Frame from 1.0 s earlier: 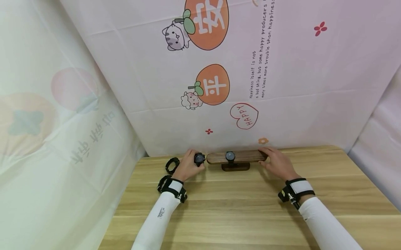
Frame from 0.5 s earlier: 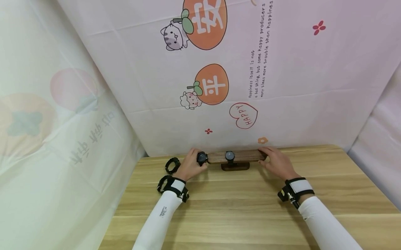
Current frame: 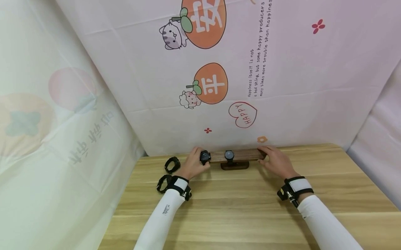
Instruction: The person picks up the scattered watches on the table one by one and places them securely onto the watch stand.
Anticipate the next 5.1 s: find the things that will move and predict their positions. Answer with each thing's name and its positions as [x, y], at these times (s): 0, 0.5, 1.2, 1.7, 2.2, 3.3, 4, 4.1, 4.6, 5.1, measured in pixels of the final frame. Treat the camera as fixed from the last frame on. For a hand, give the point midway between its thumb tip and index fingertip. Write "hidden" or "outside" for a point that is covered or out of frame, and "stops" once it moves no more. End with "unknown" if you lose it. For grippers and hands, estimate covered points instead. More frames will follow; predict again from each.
black sports watch with round dial: [205, 157] [208, 157] [210, 157] [212, 156] [213, 157] [217, 157] stops
left hand: [211, 157] [214, 156] [215, 156] [217, 156] [219, 156] [223, 155] [224, 155] [224, 155] [224, 155] [221, 156]

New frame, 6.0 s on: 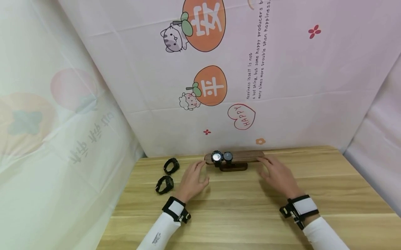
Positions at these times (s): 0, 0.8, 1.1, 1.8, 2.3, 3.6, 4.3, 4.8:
chunky black sports watch: [165, 185] [165, 185] [165, 185] [168, 185] [169, 184] [172, 184] [177, 183] [182, 183]
left hand: [211, 169] [204, 182] [195, 181] [177, 181] [172, 182] [174, 182] [179, 181] [184, 181]
right hand: [263, 165] [256, 185] [254, 189] stops

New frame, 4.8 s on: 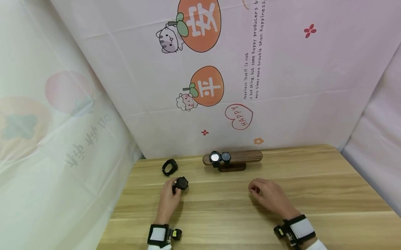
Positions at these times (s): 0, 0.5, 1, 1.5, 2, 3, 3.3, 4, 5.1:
chunky black sports watch: [180, 184] [184, 185] [188, 185] [196, 187] [204, 187] [222, 190] [227, 192] [227, 191] [230, 190]
left hand: [182, 182] [189, 184] [193, 184] [201, 186] [209, 188] [226, 190] [231, 191] stops
right hand: [253, 191] [254, 191] [254, 191] [253, 191] [250, 191] [240, 189] [237, 190] stops

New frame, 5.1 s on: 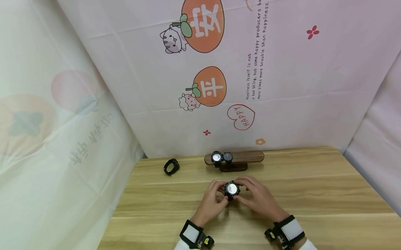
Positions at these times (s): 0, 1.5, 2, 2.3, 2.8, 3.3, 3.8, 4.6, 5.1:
chunky black sports watch: [232, 190] [233, 190] [234, 191] [234, 192] [235, 193] [236, 193] [240, 191] [252, 177] [256, 172]
left hand: [232, 190] [235, 190] [237, 189] [229, 182] [213, 166] [212, 160] stops
right hand: [238, 190] [237, 191] [238, 192] [238, 192] [238, 194] [239, 195] [243, 192] [255, 177] [259, 173]

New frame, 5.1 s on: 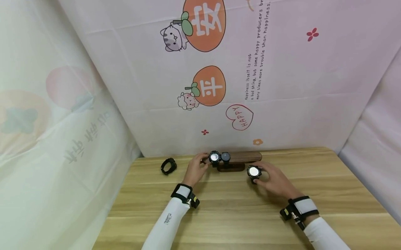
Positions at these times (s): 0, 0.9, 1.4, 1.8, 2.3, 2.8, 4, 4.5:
chunky black sports watch: [254, 172] [259, 168] [264, 166] [266, 164] [265, 160] [263, 158] [258, 157] [255, 157]
right hand: [257, 173] [262, 167] [267, 166] [270, 163] [269, 160] [268, 157] [262, 156] [259, 156]

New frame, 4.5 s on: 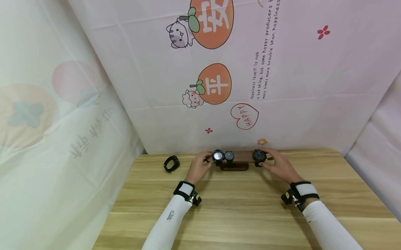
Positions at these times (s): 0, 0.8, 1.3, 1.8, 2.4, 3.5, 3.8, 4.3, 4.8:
chunky black sports watch: [259, 157] [253, 156] [249, 155] [246, 156] [244, 156] [241, 155] stops
right hand: [264, 156] [258, 156] [254, 156] [251, 155] [249, 156] [246, 156] stops

